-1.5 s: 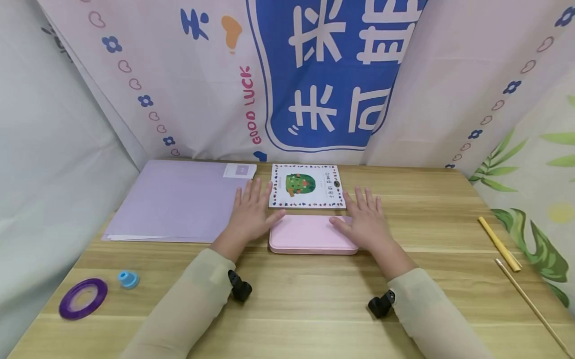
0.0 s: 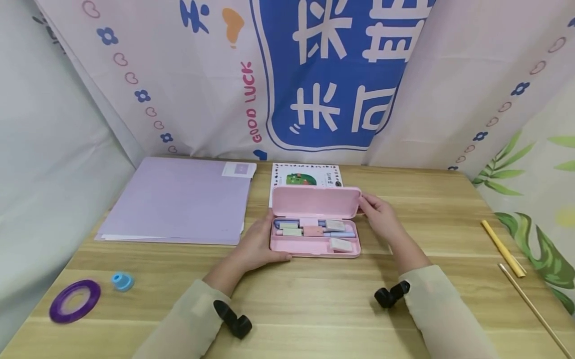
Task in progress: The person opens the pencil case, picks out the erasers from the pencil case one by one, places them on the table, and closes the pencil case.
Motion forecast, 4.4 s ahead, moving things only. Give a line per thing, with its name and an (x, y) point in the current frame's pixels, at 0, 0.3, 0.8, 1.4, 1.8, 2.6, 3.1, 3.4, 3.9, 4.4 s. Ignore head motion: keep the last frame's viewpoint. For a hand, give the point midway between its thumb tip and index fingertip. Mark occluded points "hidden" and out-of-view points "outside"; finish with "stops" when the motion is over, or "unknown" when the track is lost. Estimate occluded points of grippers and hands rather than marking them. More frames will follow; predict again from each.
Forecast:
white eraser: (341, 244) (341, 244) (338, 244) (339, 235) (380, 220) (440, 230) stops
right hand: (348, 196) (346, 195) (332, 237) (332, 237) (372, 222) (434, 232) (385, 221) (341, 224) (330, 227) (327, 228)

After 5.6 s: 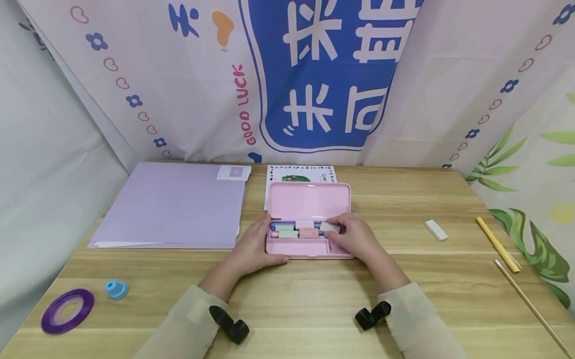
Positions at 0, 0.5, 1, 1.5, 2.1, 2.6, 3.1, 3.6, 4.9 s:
greyish eraser: (330, 227) (402, 222) (421, 230) stops
salmon pink eraser: (308, 232) (308, 232) (308, 232) (308, 232) (309, 232) (316, 229) (400, 226) (404, 233) (404, 235)
right hand: (320, 227) (392, 222) (412, 230) (350, 224) (306, 233) (315, 230) (391, 227) (397, 233) (300, 224)

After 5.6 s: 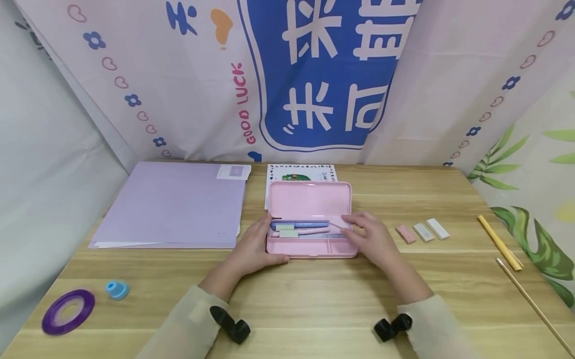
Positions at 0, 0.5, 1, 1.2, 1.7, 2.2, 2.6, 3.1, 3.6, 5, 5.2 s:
light pink eraser: (340, 222) (440, 234) (454, 249) stops
pale green eraser: (288, 234) (288, 234) (288, 234) (288, 234) (288, 234) (288, 234) (288, 233) (321, 222) (405, 232) (437, 255) (437, 255)
right hand: (335, 223) (430, 236) (446, 247) (436, 238) (334, 227) (288, 233) (284, 233) (317, 224) (399, 233) (368, 230) (324, 224)

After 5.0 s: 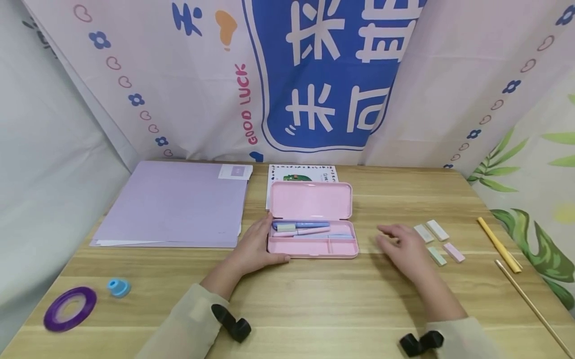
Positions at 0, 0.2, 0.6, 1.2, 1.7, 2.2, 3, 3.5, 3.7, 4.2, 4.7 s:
pink pencil case: (312, 223) (312, 223) (311, 222) hidden hidden (312, 222) (312, 223) (312, 223) (312, 224) (312, 232) (314, 237)
pale green eraser: (286, 227) (286, 227) (286, 227) (287, 228) (325, 223) (413, 246) (419, 254) (423, 259) stops
right hand: (368, 231) (325, 224) (287, 226) (285, 229) (321, 226) (405, 248) (393, 239) (346, 195) (340, 186) (346, 207) (335, 232)

